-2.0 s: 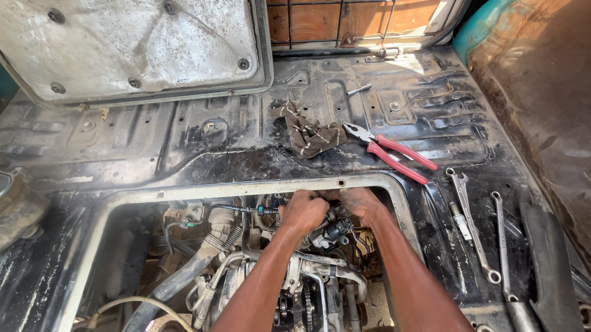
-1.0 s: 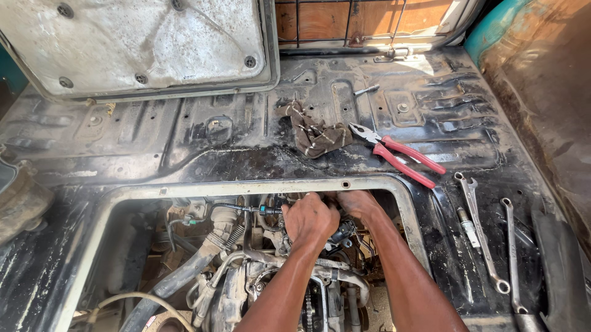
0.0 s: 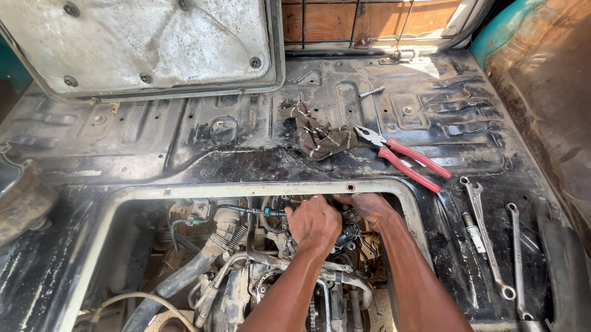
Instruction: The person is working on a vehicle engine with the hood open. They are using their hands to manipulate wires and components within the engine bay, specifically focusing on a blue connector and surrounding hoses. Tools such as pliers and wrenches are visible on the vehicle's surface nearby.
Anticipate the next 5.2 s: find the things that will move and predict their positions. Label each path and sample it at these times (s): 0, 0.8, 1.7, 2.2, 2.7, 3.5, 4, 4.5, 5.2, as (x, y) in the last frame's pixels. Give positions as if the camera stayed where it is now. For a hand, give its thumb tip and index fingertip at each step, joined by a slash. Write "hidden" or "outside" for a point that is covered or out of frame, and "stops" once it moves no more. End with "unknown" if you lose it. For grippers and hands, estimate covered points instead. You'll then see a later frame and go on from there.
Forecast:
left hand: (324, 206)/(324, 220) (332, 216)/(326, 222) (332, 210)/(323, 215) (328, 208)/(324, 217) (331, 213)/(326, 223) (328, 212)/(324, 222) (329, 210)/(324, 220) (333, 221)/(326, 228) (277, 172)/(265, 157)
right hand: (334, 197)/(333, 196) (332, 184)/(337, 183) (333, 195)/(331, 191) (333, 203)/(328, 197) (330, 189)/(335, 186) (332, 192)/(331, 191) (339, 191)/(331, 195) (327, 194)/(321, 193) (323, 195)/(335, 201)

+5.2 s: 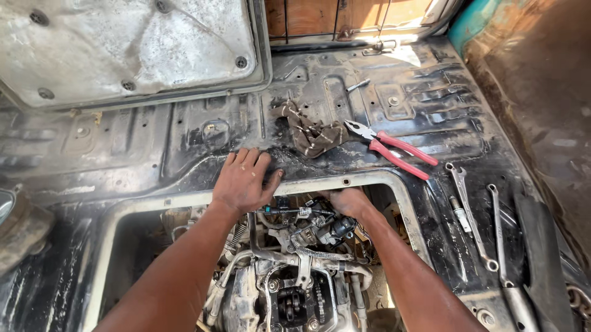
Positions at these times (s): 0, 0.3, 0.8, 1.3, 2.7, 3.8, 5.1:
right hand: (321, 191)/(333, 195) (334, 202)/(336, 201) (337, 202)/(340, 211) (333, 193)/(348, 197) (328, 200)/(335, 205) (332, 193)/(325, 197) (335, 186)/(335, 183)

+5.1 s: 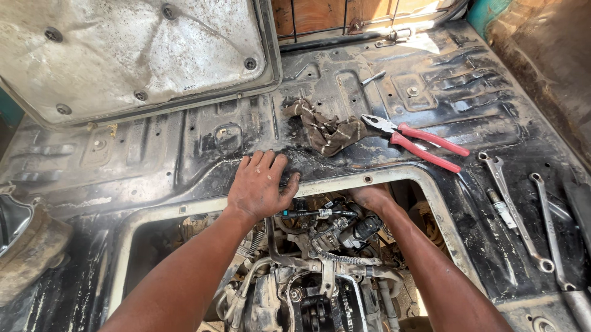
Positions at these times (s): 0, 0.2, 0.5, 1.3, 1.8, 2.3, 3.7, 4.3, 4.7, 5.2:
right hand: (349, 183)/(348, 181) (348, 190)/(349, 198) (351, 192)/(341, 187) (341, 189)/(341, 187) (340, 195)/(355, 198) (344, 195)/(346, 185) (355, 181)/(347, 184) (352, 191)/(348, 186) (350, 194)/(345, 192) (337, 197)/(341, 189)

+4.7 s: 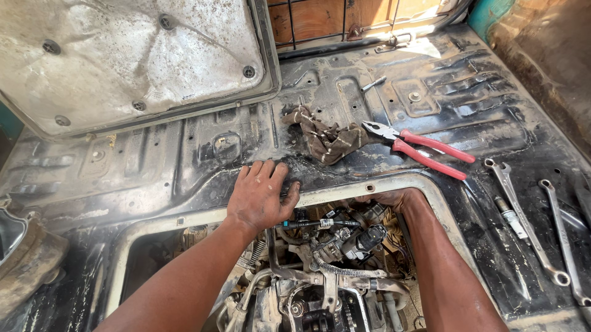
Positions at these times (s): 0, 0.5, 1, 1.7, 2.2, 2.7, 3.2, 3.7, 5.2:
right hand: (353, 203)/(347, 201) (339, 207)/(344, 197) (345, 204)/(365, 216) (345, 208)/(350, 199) (344, 204)/(346, 192) (349, 201)/(369, 214) (354, 206)/(363, 207) (352, 206)/(359, 209) (350, 194)/(355, 186)

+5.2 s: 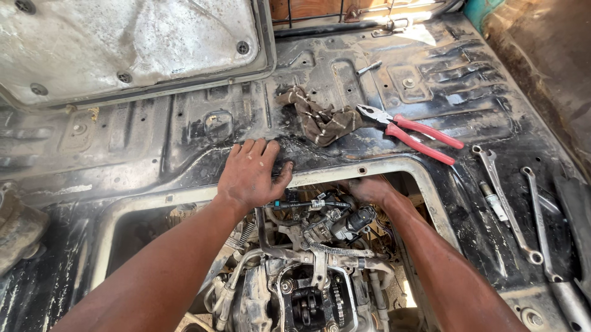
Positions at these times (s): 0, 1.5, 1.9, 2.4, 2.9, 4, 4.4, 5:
right hand: (338, 179)/(343, 172) (338, 180)/(350, 183) (335, 179)/(341, 167) (334, 183)/(335, 185) (352, 180)/(354, 179) (358, 198)/(357, 183) (352, 175)/(350, 174) (341, 178)/(339, 177)

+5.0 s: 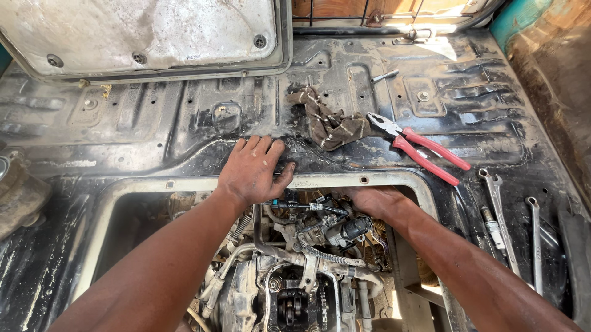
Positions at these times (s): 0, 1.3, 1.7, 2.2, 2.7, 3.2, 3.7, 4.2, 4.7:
right hand: (343, 184)/(340, 183) (365, 162)/(343, 155) (369, 169)/(351, 157) (380, 192)/(356, 183) (367, 197)/(349, 192) (345, 204)/(371, 214) (347, 203)/(363, 208) (361, 203)/(371, 204) (356, 202)/(352, 190)

